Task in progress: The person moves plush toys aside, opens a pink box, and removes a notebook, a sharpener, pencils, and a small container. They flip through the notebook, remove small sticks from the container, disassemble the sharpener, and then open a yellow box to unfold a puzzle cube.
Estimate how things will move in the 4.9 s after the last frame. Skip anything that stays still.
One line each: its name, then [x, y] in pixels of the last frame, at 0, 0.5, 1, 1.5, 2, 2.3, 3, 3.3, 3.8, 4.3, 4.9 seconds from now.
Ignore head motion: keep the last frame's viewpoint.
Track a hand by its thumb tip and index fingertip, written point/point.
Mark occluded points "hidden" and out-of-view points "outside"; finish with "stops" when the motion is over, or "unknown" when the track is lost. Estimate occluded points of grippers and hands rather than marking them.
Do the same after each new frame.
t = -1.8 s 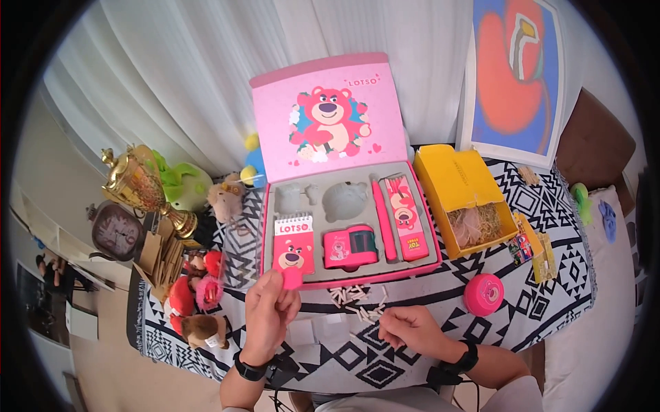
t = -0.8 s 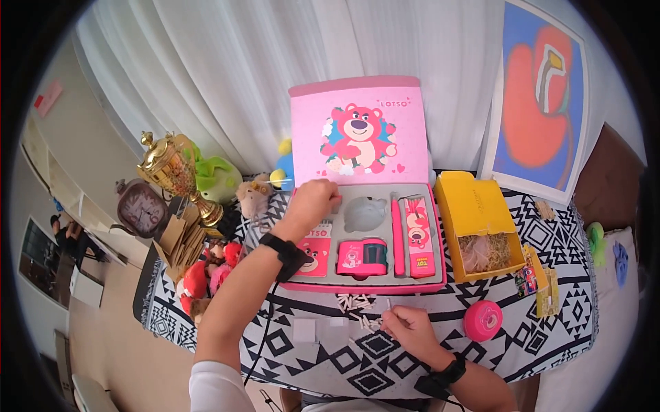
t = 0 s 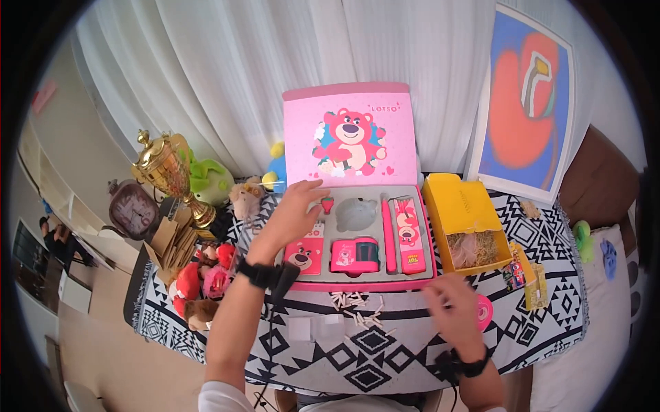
pink domed top cover of mini desk vacuum: [483, 312] [465, 310] [321, 229] [340, 221] [347, 231] [340, 245] [351, 252] [336, 246] [356, 235] [344, 246] [342, 241]
grey motor core of mini desk vacuum: hidden hidden hidden [333, 224] [339, 234] [327, 249] [337, 257] [323, 250] [352, 240] [342, 239] [329, 239]
pink bottom shell of mini desk vacuum: hidden hidden [332, 217] [346, 226] [351, 240] [343, 255] [357, 265] [344, 253] [377, 258] [372, 232] [351, 244]
left hand: [312, 212]/[328, 198] [353, 214]/[353, 202] [304, 195]/[335, 183] [315, 192]/[347, 190] [326, 207]/[348, 206] [320, 213]/[356, 215] [321, 212]/[364, 208] [310, 203]/[363, 204] [373, 274]/[369, 210] [365, 265]/[336, 184] [277, 191]/[344, 163]
right hand: [424, 295]/[431, 287] [452, 326]/[469, 292] [308, 240]/[310, 195] [318, 252]/[326, 200] [337, 240]/[335, 208] [329, 262]/[322, 226] [328, 296]/[315, 247] [309, 319]/[295, 259] [371, 235]/[357, 168] [393, 204]/[350, 162] [335, 335]/[407, 227]

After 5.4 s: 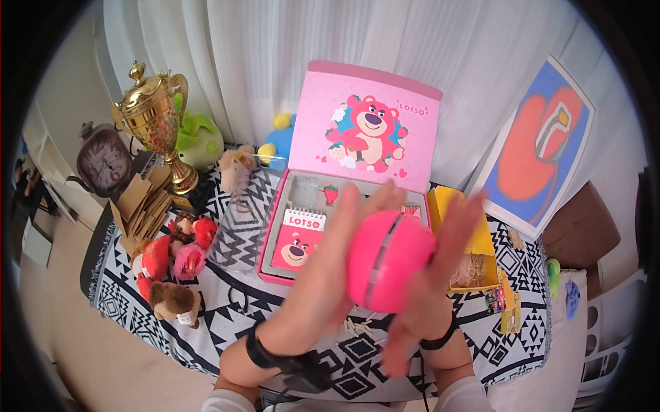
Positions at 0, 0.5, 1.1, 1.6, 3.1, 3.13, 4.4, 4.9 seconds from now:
pink domed top cover of mini desk vacuum: [408, 264] [409, 239] [472, 219] hidden [422, 242] [422, 241] [418, 234] [422, 244]
grey motor core of mini desk vacuum: [382, 260] [389, 241] [432, 224] [438, 208] [394, 233] [392, 229] [332, 211] [343, 213]
pink bottom shell of mini desk vacuum: [364, 254] [368, 233] [360, 231] [391, 266] hidden hidden [390, 261] [390, 261]
left hand: [364, 205]/[397, 170] [394, 214]/[391, 190] [336, 172]/[381, 185] [425, 308]/[413, 197] [427, 261]/[392, 202] [423, 258]/[389, 201] [257, 168]/[325, 159] [306, 175]/[357, 169]
right hand: [488, 284]/[439, 184] [363, 298]/[410, 188] [485, 236]/[439, 177] [479, 188]/[432, 175] [434, 241]/[419, 205] [431, 244]/[420, 206] [436, 226]/[415, 193] [420, 229]/[410, 206]

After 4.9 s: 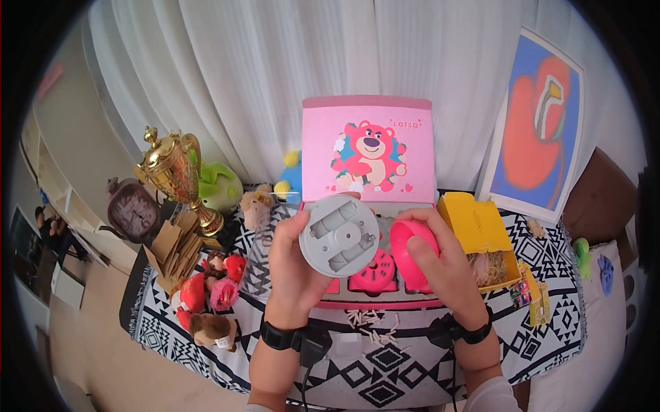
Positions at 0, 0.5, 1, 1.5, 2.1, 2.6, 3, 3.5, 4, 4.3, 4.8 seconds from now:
pink domed top cover of mini desk vacuum: [415, 253] [416, 245] [414, 247] [426, 250] [434, 246] [420, 246] [432, 251] [441, 255] [437, 236] [443, 240] [448, 260]
grey motor core of mini desk vacuum: [339, 237] [352, 228] [379, 238] [391, 243] [399, 239] [389, 243] [404, 249] [414, 260] [417, 255] [422, 257] [421, 265]
left hand: [300, 212]/[349, 197] [351, 239]/[345, 194] [402, 282]/[372, 198] [400, 292]/[383, 196] [400, 285]/[392, 199] [392, 285]/[384, 200] [412, 296]/[401, 207] [420, 307]/[407, 211] [399, 289]/[423, 225] [397, 284]/[431, 235] [421, 308]/[418, 224]
right hand: [409, 240]/[400, 221] [432, 214]/[402, 210] [401, 255]/[394, 205] [401, 262]/[399, 208] [405, 276]/[414, 197] [381, 306]/[416, 196] [400, 323]/[424, 209] [445, 294]/[432, 212] [439, 244]/[417, 201] [439, 247]/[423, 206] [465, 277]/[429, 217]

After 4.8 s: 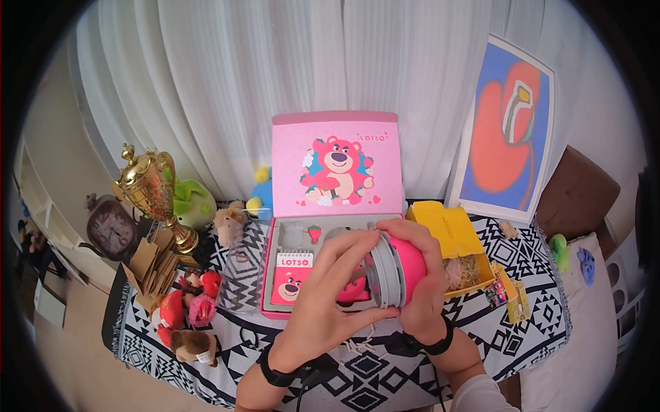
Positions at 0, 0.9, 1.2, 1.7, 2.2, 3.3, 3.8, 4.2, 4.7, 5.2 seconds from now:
pink domed top cover of mini desk vacuum: [409, 266] [412, 266] [414, 269] [411, 268] [413, 287] [417, 269] [414, 256] [406, 261] [402, 262] [398, 260]
grey motor core of mini desk vacuum: [385, 272] [387, 275] [398, 281] [394, 283] [381, 285] [401, 284] [392, 279] [382, 272] [379, 275] [375, 274]
left hand: [390, 313]/[380, 234] [395, 319]/[383, 245] [383, 315]/[407, 270] [385, 319]/[398, 260] [394, 332]/[376, 244] [386, 319]/[410, 270] [378, 306]/[403, 259] [385, 308]/[369, 240] [383, 314]/[374, 245] [382, 310]/[367, 236]
right hand: [427, 281]/[390, 226] [441, 280]/[398, 224] [441, 255]/[398, 230] [430, 264]/[396, 229] [431, 305]/[403, 241] [442, 251]/[399, 236] [403, 270]/[391, 229] [414, 275]/[385, 215] [418, 287]/[385, 214] [416, 286]/[382, 213]

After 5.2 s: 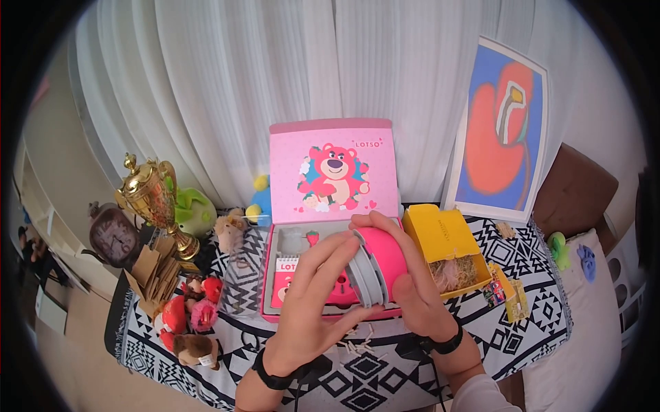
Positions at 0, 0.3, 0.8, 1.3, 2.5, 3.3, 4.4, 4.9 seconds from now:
pink domed top cover of mini desk vacuum: [387, 260] [386, 256] [393, 256] [396, 266] hidden [392, 247] [393, 254] [393, 258]
grey motor core of mini desk vacuum: [366, 274] [369, 273] [374, 274] [375, 278] [374, 286] [373, 272] [383, 282] [384, 286]
left hand: [376, 308]/[357, 237] [372, 304]/[367, 245] [365, 299]/[368, 245] [368, 298]/[374, 254] [391, 318]/[364, 245] [369, 307]/[368, 242] [378, 314]/[374, 261] [380, 317]/[377, 267]
right hand: [403, 283]/[373, 216] [404, 260]/[372, 218] [381, 276]/[374, 224] [382, 287]/[382, 232] [399, 242]/[359, 243] [399, 262]/[380, 218] [415, 273]/[370, 230] [423, 272]/[365, 239]

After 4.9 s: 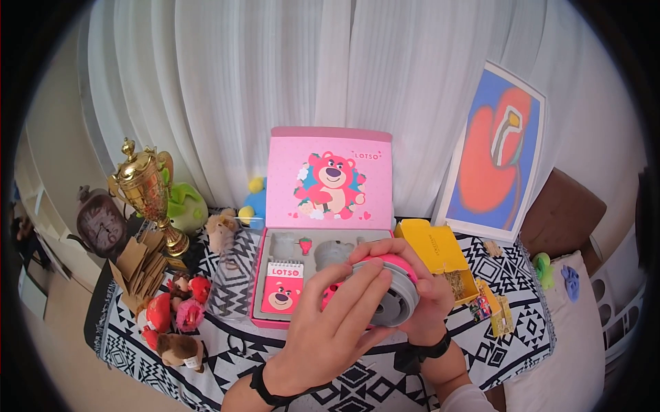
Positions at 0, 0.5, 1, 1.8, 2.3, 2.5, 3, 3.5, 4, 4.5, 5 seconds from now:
pink domed top cover of mini desk vacuum: [399, 268] [400, 266] [391, 263] [391, 262] [395, 278] [396, 278] [399, 288] [394, 298] [388, 292] [394, 298] [394, 293]
grey motor core of mini desk vacuum: [389, 295] [390, 295] [382, 294] [388, 295] [371, 287] [373, 286] [371, 293] [362, 301] [360, 295] [363, 307] [369, 307]
left hand: [380, 325]/[386, 275] [380, 327]/[389, 275] [383, 326]/[377, 261] [382, 327]/[383, 266] [373, 324]/[359, 248] [377, 323]/[361, 247] [375, 330]/[358, 253] [369, 345]/[355, 261] [373, 339]/[347, 257] [362, 349]/[345, 261] [374, 348]/[357, 266]
right hand: [429, 281]/[371, 247] [426, 280]/[373, 248] [409, 249]/[365, 247] [407, 263]/[366, 251] [423, 268]/[375, 244] [423, 270]/[379, 243] [406, 300]/[388, 247] [376, 337]/[374, 269] [384, 344]/[370, 241] [393, 363]/[369, 250] [412, 345]/[372, 242]

